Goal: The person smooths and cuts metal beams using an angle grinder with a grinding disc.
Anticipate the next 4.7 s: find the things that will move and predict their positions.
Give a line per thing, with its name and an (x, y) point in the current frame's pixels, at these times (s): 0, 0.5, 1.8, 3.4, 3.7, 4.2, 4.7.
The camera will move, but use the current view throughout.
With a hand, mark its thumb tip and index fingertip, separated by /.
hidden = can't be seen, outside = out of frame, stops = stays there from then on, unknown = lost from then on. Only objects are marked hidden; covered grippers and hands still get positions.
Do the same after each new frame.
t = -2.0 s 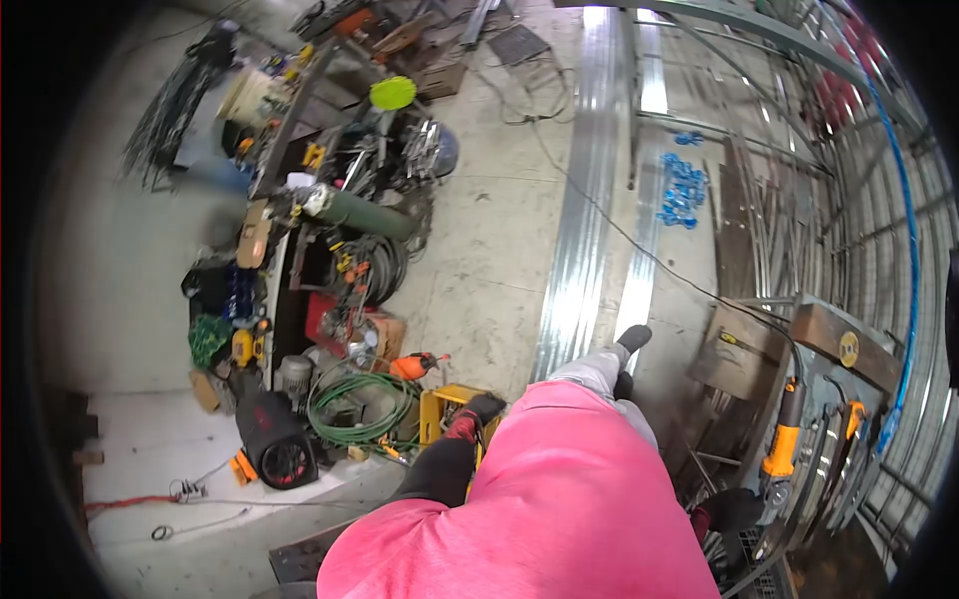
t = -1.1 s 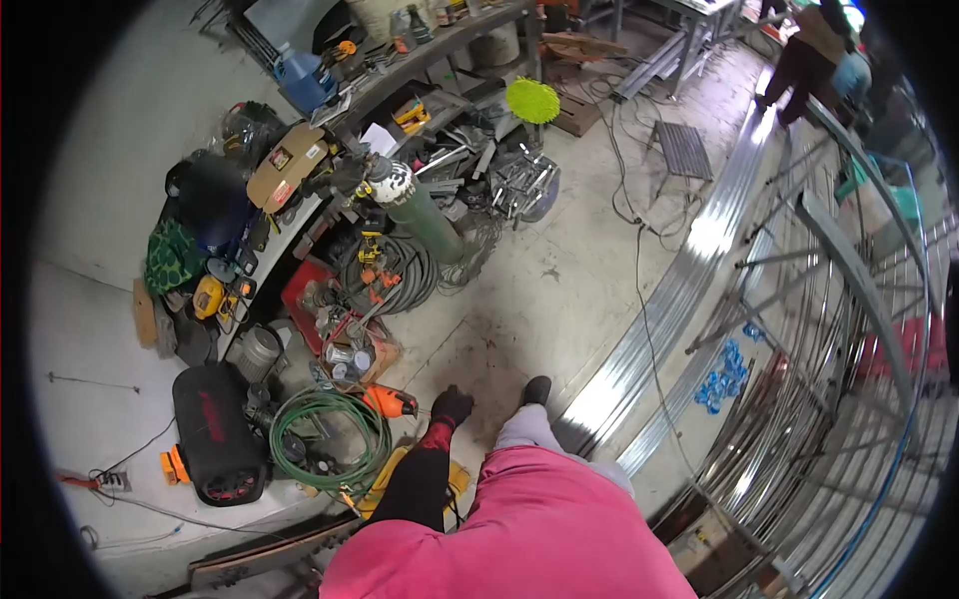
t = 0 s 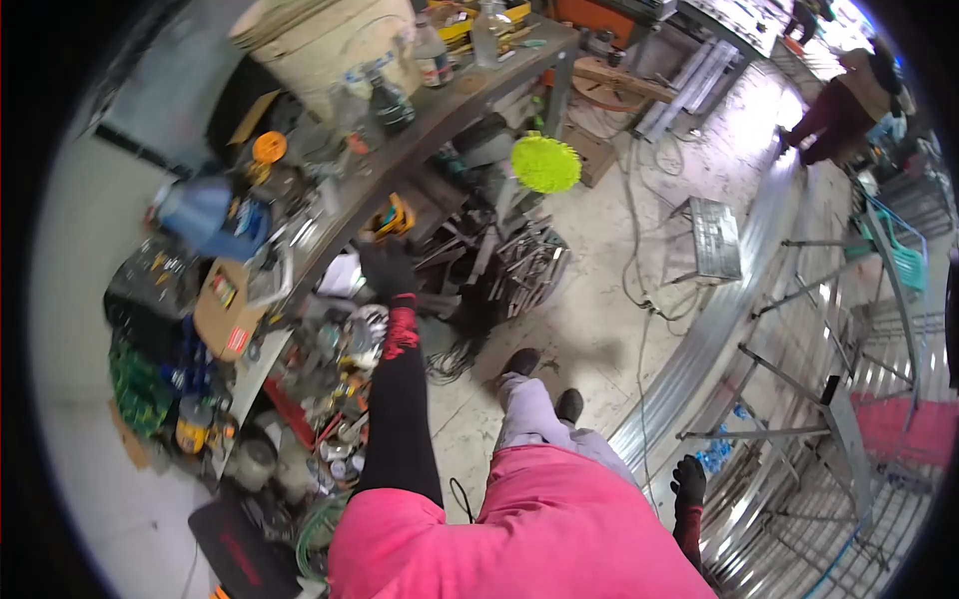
brown grinding disc: hidden hidden (657, 395) outside outside outside outside
left hand: (393, 234)/(371, 235) (527, 152)/(517, 151) (647, 371)/(650, 376) outside outside stops
right hand: (686, 461)/(685, 455) (629, 514)/(631, 503) (654, 504)/(649, 489) outside outside outside outside

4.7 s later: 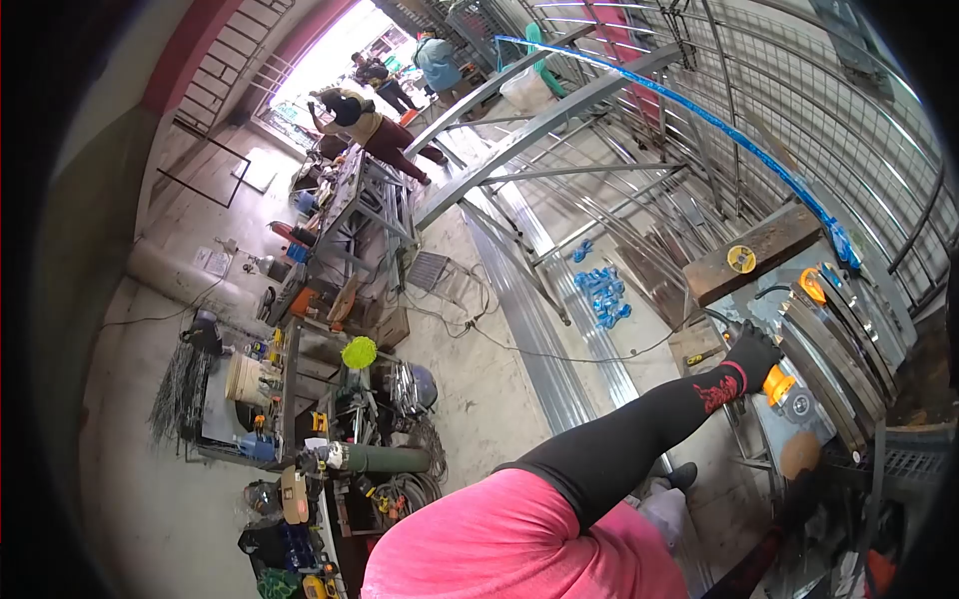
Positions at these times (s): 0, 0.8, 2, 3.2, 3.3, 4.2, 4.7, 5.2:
orange angle grinder: (778, 385) (741, 409) (726, 481) (729, 490) (729, 489) (732, 479) (734, 496) (694, 540)
brown grinding disc: (800, 455) (797, 433) stops
small grey worn disc: (800, 404) (778, 371) hidden (770, 445) (768, 442) (770, 426) (707, 417) (694, 381)
left hand: (763, 376)/(770, 358) (735, 439)/(725, 421) (773, 469)/(786, 429) (774, 422)/(767, 433) (773, 417)/(766, 430) (776, 409)/(780, 409) (709, 397)/(720, 404) (696, 390)/(689, 381)
right hand: (801, 477)/(807, 475) (799, 443)/(809, 433) (753, 455)/(772, 442) (772, 471)/(780, 455) (767, 469)/(779, 453) (773, 457)/(774, 448) (782, 493)/(779, 475) (744, 549)/(731, 524)

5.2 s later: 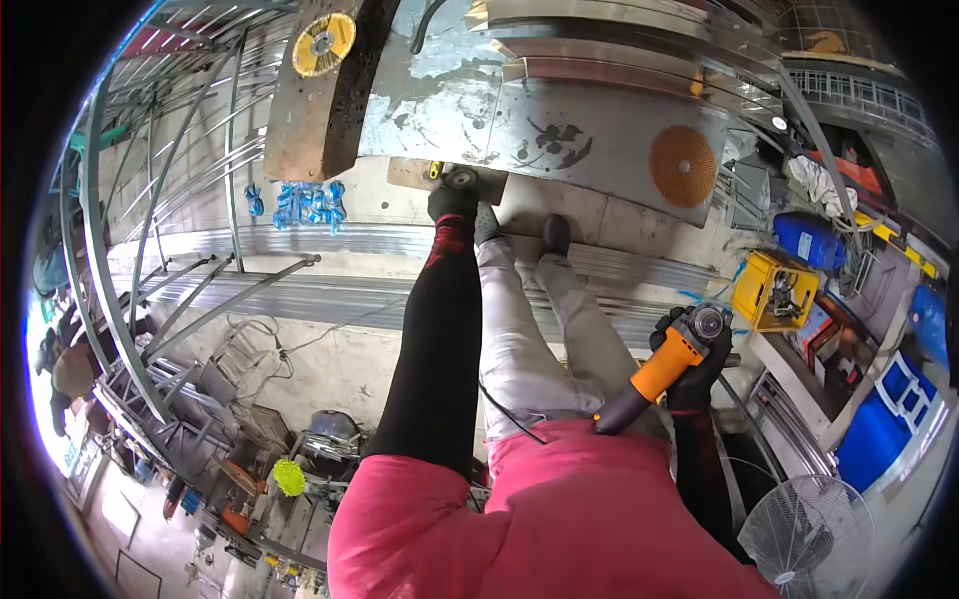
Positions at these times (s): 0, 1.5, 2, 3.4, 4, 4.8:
orange angle grinder: (665, 367) (710, 366) (613, 314) (643, 318) (637, 323) (637, 329)
brown grinding disc: (683, 166) (707, 274) (696, 281) (747, 291) (738, 298) (731, 290)
small grey worn disc: (462, 180) (549, 326) hidden hidden hidden hidden
left hand: (474, 187)/(457, 186) (661, 273)/(651, 288) (701, 319)/(668, 333) (756, 308)/(788, 285) (761, 326)/(767, 301) (736, 323)/(748, 286)
right hand: (730, 326)/(686, 310) (794, 323)/(766, 313) (703, 215)/(646, 188) (722, 216)/(694, 191) (725, 225)/(678, 187) (723, 224)/(690, 202)

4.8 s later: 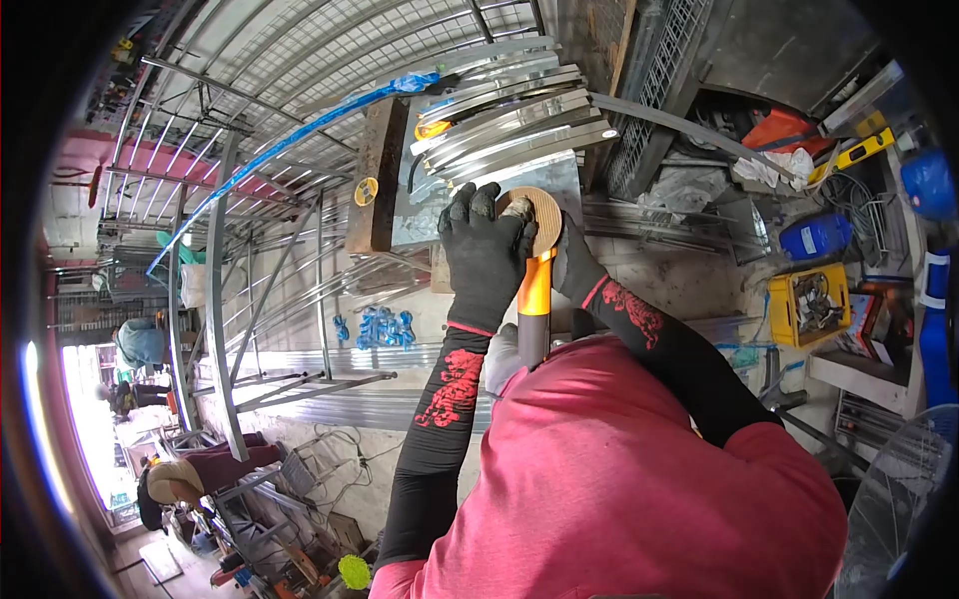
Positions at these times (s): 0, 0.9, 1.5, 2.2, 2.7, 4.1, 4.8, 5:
left hand: (532, 229)/(519, 206) (542, 233)/(502, 195) (518, 225)/(511, 202) (529, 225)/(513, 206) (527, 222)/(511, 205) (530, 227)/(510, 213) (532, 231)/(513, 196) (518, 220)/(499, 170)

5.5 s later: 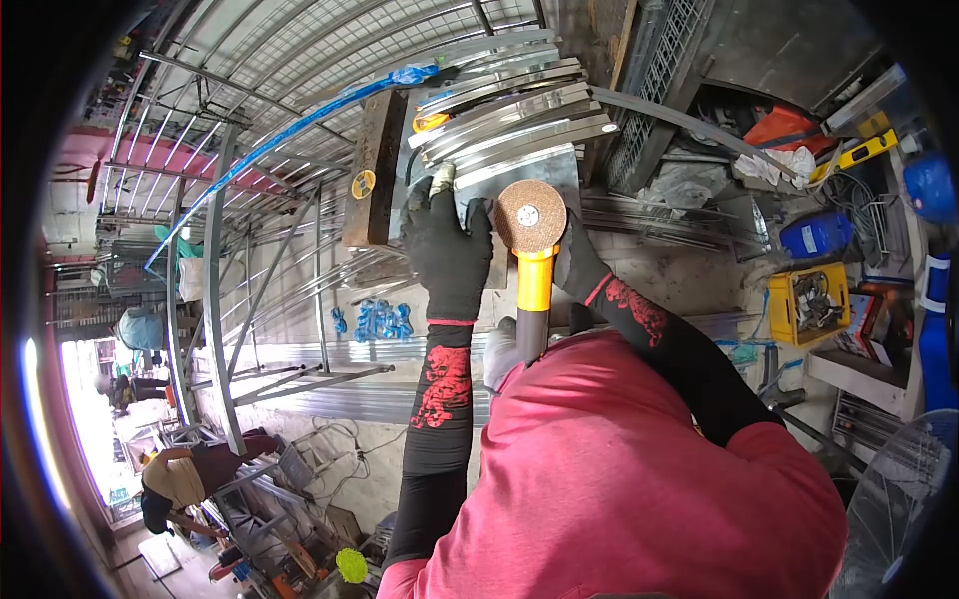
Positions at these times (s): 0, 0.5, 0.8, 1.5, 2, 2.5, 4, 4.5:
orange angle grinder: (535, 282) (532, 288) (541, 282) (634, 271) (644, 302) (658, 287) (661, 241) (654, 238)
brown grinding disc: (529, 216) (540, 210) (562, 220) (680, 239) (701, 282) (698, 244) (649, 186) (633, 193)
curved steel beam: (498, 63) (498, 63) (498, 63) (500, 37) outside (503, 189) (524, 188) (524, 188)
small metal lock nut: (527, 216) (581, 222) (613, 227) (681, 240) (703, 282) (700, 243) hidden hidden
left hand: (476, 204)/(445, 170) (561, 220)/(514, 176) (571, 241)/(560, 183) (512, 49)/(509, 37) outside (475, 191)/(492, 194) (652, 325)/(650, 312) (576, 209)/(569, 177)
right hand: (556, 203)/(524, 201) (549, 208)/(526, 208) (556, 209)/(533, 196) (674, 244)/(670, 235) (708, 287)/(685, 270) (721, 254)/(697, 234) (664, 241)/(651, 235) (648, 240)/(649, 232)

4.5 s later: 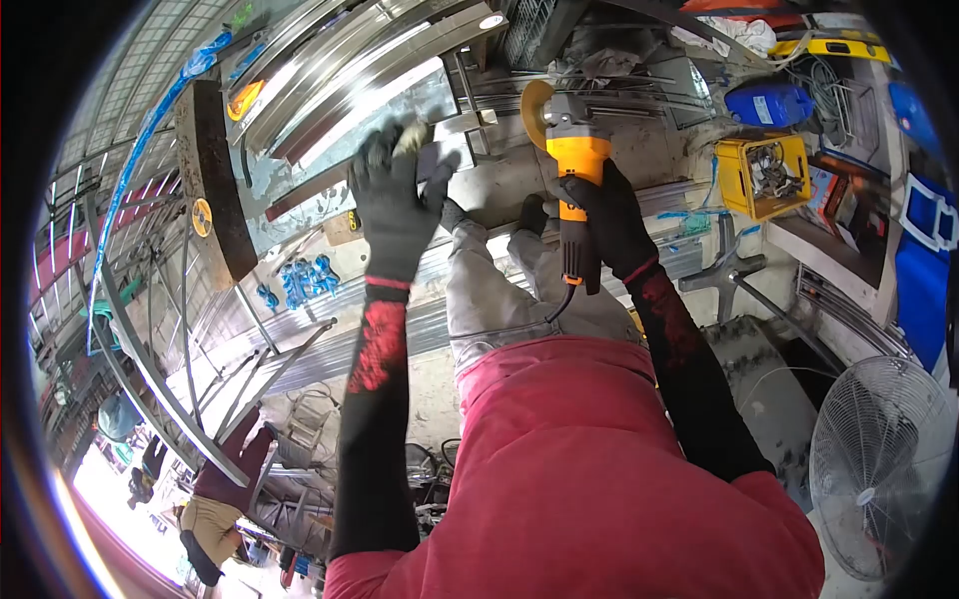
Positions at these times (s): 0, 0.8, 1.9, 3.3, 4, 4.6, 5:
orange angle grinder: (577, 177) (561, 184) (546, 213) (549, 207) (550, 204) (550, 203) (611, 203)
brown grinding disc: (538, 115) (515, 126) (503, 152) (507, 150) (510, 148) (511, 149) (592, 133)
left hand: (453, 166)/(431, 124) (444, 154)/(441, 120) (442, 152)/(441, 119) (445, 152)/(440, 120) (445, 152)/(438, 119) (445, 151)/(438, 118) (393, 158)/(394, 128)
right hand: (568, 184)/(568, 166) (547, 195)/(551, 173) (528, 229)/(537, 201) (536, 222)/(539, 200) (534, 219)/(539, 199) (537, 214)/(543, 197) (602, 205)/(602, 191)

